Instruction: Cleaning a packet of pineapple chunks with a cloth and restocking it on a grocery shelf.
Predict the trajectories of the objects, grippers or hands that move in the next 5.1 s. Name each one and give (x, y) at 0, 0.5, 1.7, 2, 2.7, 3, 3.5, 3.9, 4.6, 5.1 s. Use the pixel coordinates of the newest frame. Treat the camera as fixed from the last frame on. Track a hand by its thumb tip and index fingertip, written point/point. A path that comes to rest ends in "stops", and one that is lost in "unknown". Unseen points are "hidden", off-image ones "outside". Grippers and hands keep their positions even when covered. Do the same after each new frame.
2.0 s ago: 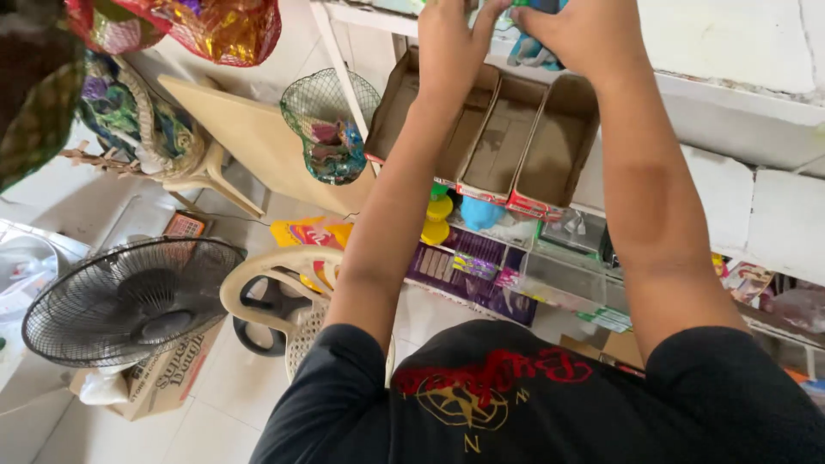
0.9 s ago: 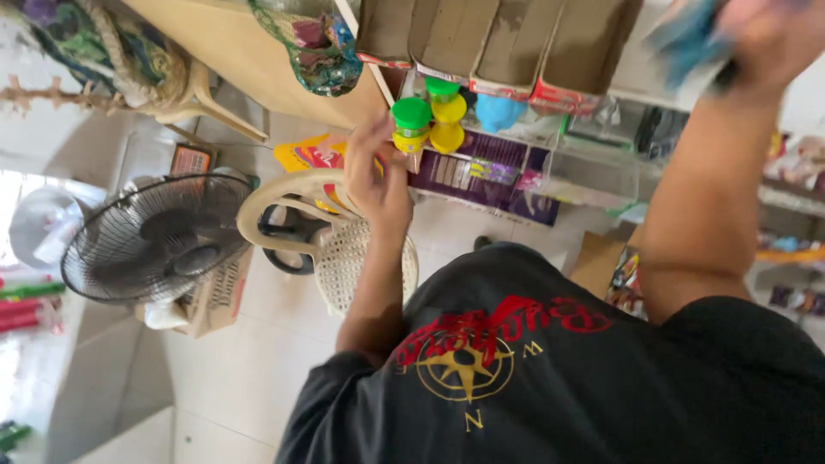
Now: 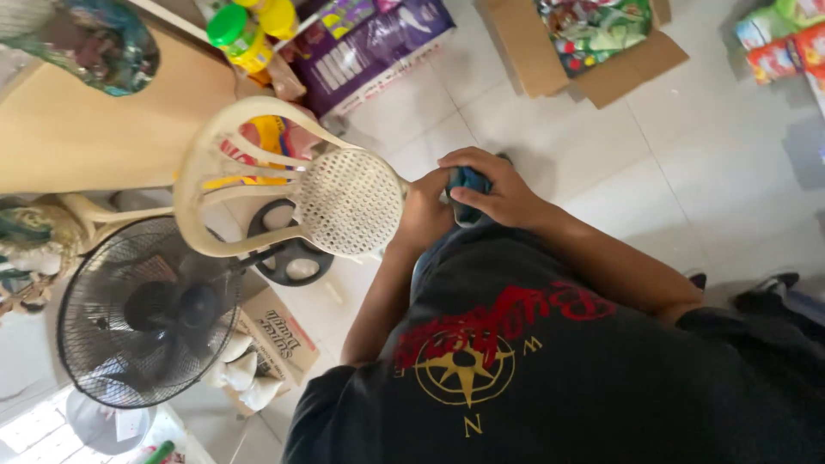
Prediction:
blue cleaning cloth: (467, 193) (629, 239) (752, 44) (667, 27) hidden hidden hidden outside outside (667, 12)
left hand: (465, 190)/(466, 179) (581, 228)/(587, 206) (685, 46)/(693, 29) (648, 9)/outside (638, 21)/outside (650, 18)/outside (650, 14)/outside outside outside outside
right hand: (448, 190)/(442, 164) (610, 223)/(610, 218) (738, 42)/(743, 31) (671, 26)/outside (642, 14)/outside (632, 4)/outside outside outside outside outside

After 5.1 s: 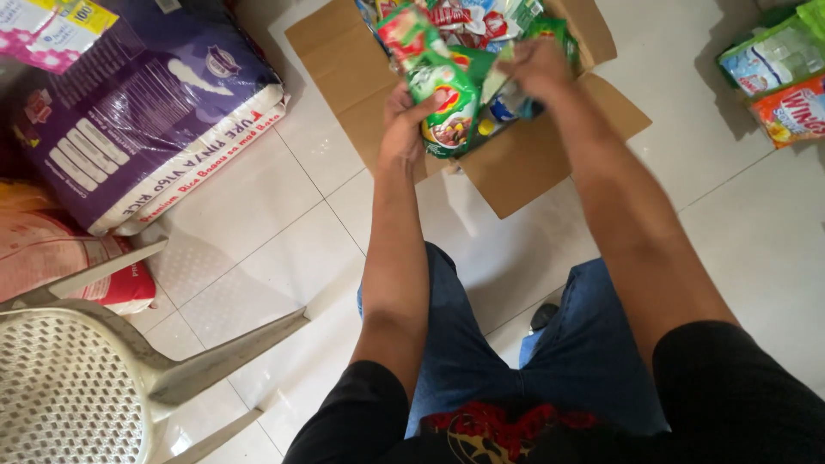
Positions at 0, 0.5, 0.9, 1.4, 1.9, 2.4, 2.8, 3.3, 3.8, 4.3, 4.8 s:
blue cleaning cloth: (526, 106) (501, 98) (471, 89) (537, 118) (540, 93) (527, 102) (515, 110) (494, 125) hidden hidden hidden
bunch of green and red pouches: (436, 84) (407, 95) (404, 92) (388, 102) (407, 110) (417, 109) (420, 108) (432, 113) (426, 113) (423, 103) (423, 99)
toilet roll in blue and white wrapper: (500, 111) (501, 79) (501, 19) (498, 64) (479, 51) stops
left hand: (443, 101)/(437, 79) (417, 125)/(424, 78) (417, 125)/(412, 95) (393, 118)/(380, 105) (412, 138)/(403, 111) (423, 134)/(414, 114) (426, 131)/(415, 107) (439, 141)/(429, 111) (425, 131)/(416, 112) (424, 125)/(413, 102) (422, 123)/(414, 101)
right hand: (498, 64)/(512, 58) (503, 66)/(509, 61) (449, 90)/(449, 80) (515, 90)/(527, 68) (533, 60)/(536, 54) (515, 56)/(524, 40) (511, 61)/(521, 56) (479, 129)/(487, 128) (495, 78)/(500, 65) (533, 80)/(546, 49) (558, 57)/(567, 45)

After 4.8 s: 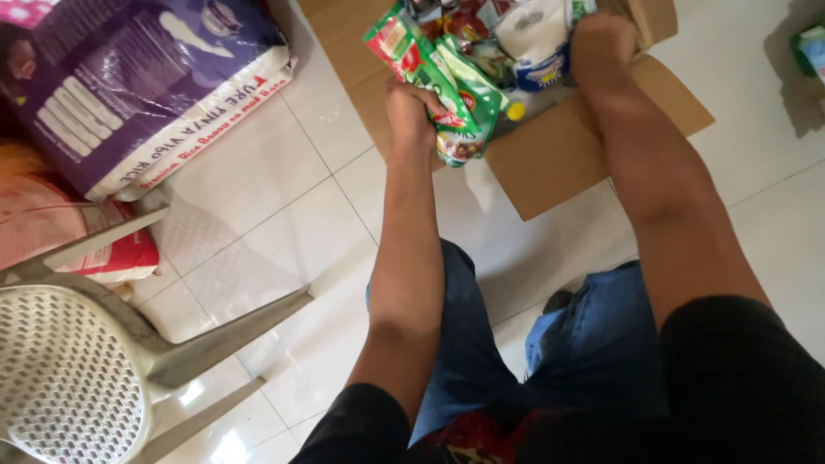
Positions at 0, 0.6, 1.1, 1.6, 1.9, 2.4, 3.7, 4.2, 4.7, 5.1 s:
blue cleaning cloth: hidden (503, 62) (527, 110) (541, 87) (548, 76) (567, 60) (538, 66) outside (610, 29) (583, 76)
bunch of green and red pouches: (438, 84) (423, 90) (417, 98) (416, 90) (411, 92) (404, 92) (454, 86) (390, 70) (397, 94) (415, 162)
small green sauce pouches: hidden hidden hidden hidden hidden hidden (511, 35) outside (535, 10) (519, 45)
toilet roll in blue and white wrapper: (536, 46) (526, 50) (519, 51) hidden hidden hidden outside stops
white toilet paper roll: (555, 75) (555, 75) (555, 75) (555, 75) (555, 75) (555, 75) hidden (568, 39) (567, 53) (541, 76)
left hand: (435, 110)/(428, 83) (427, 121)/(424, 71) (406, 119)/(410, 75) (407, 119)/(410, 95) (404, 122)/(407, 105) (401, 123)/(404, 101) (454, 118)/(447, 87) (381, 98)/(373, 83) (391, 120)/(380, 113) (406, 187)/(405, 159)
right hand: (591, 33)/(603, 20) (476, 76)/(480, 67) (510, 77)/(529, 12) unknown

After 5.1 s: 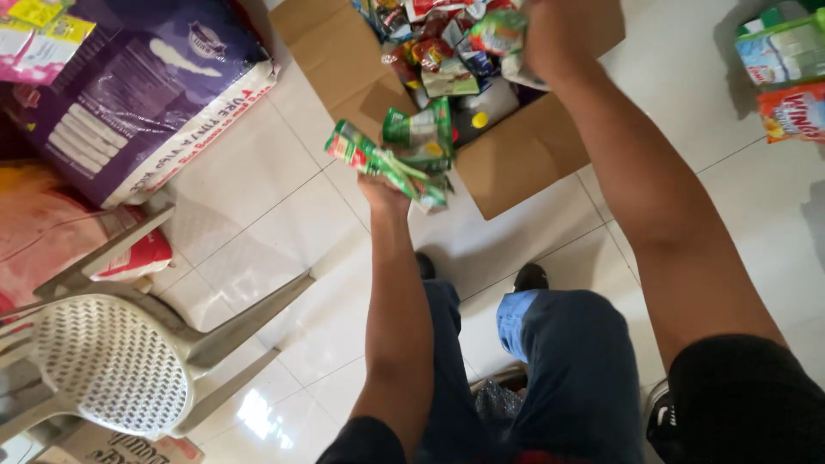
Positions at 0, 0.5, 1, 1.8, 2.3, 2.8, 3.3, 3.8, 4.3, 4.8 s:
blue cleaning cloth: (565, 65) (541, 111) outside (534, 11) hidden hidden hidden hidden hidden (297, 301)
bunch of green and red pouches: (397, 157) (393, 176) (345, 111) (344, 122) (365, 114) (363, 114) (373, 107) (373, 169) (375, 349) (255, 387)
small green sauce pouches: (500, 32) (489, 69) (493, 61) (500, 46) (470, 37) (482, 44) (452, 57) (497, 25) (451, 237) (290, 344)
left hand: (389, 183)/(387, 154) (397, 204)/(394, 173) (333, 121)/(330, 92) (356, 138)/(341, 93) (369, 127)/(364, 95) (377, 133)/(358, 97) (386, 132)/(357, 90) (355, 167)/(358, 146) (346, 327)/(403, 312) (245, 370)/(267, 353)
right hand: (532, 36)/(531, 21) (528, 89)/(525, 81) outside (523, 25)/(518, 13) (481, 71)/(474, 64) (458, 94)/(473, 56) (471, 55)/(469, 49) (536, 17)/(530, 11) (442, 201)/(446, 202) (283, 317)/(280, 312)

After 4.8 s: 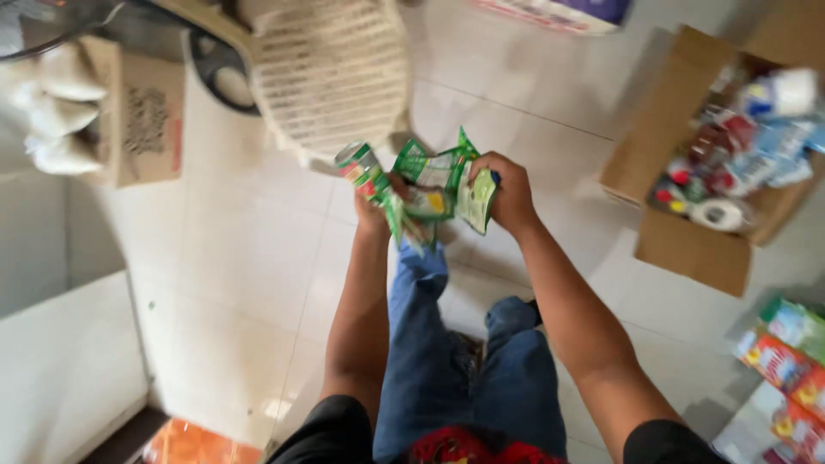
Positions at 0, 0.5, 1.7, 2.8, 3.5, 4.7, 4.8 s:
blue cleaning cloth: (494, 178) hidden (426, 155) hidden outside outside (327, 428)
Del Monte pineapple chunks pouch: hidden hidden (360, 125) (469, 353) (442, 325) (372, 445) (363, 428)
bunch of green and red pouches: (397, 193) (356, 100) (348, 75) stops
small green sauce pouches: (477, 197) (372, 112) (355, 105) stops
left hand: (362, 174)/(387, 181) (364, 108)/(366, 111) (356, 139)/(329, 131) (455, 418)/(470, 366) (389, 371)/(408, 341) (305, 441)/(357, 426) (288, 441)/(365, 410)
right hand: (469, 176)/(474, 171) (390, 107)/(372, 93) (412, 135)/(424, 113) unknown

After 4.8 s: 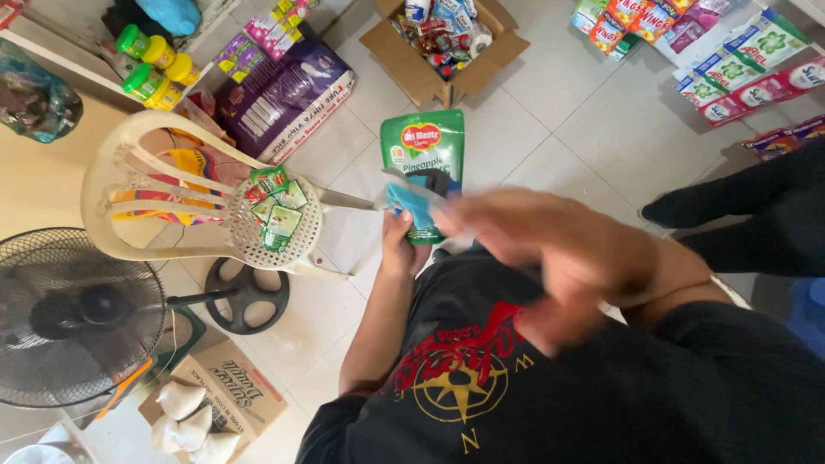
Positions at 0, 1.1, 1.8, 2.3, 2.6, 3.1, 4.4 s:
blue cleaning cloth: (419, 200) (413, 195) (416, 207) (381, 205) (369, 217) (399, 192) (494, 149)
Del Monte pineapple chunks pouch: (423, 170) (414, 171) (416, 181) (384, 176) (367, 188) (401, 190) (488, 180)
left hand: (410, 216)/(423, 181) (406, 217)/(419, 180) (407, 227)/(418, 189) (383, 227)/(379, 193) (364, 224)/(368, 196) (385, 216)/(384, 179) (461, 182)/(478, 160)
right hand: (514, 330)/(499, 261) (663, 218)/(679, 183) (537, 141)/(537, 84) (374, 218)/(362, 194) (377, 243)/(348, 201) (402, 215)/(380, 180) (478, 176)/(463, 147)

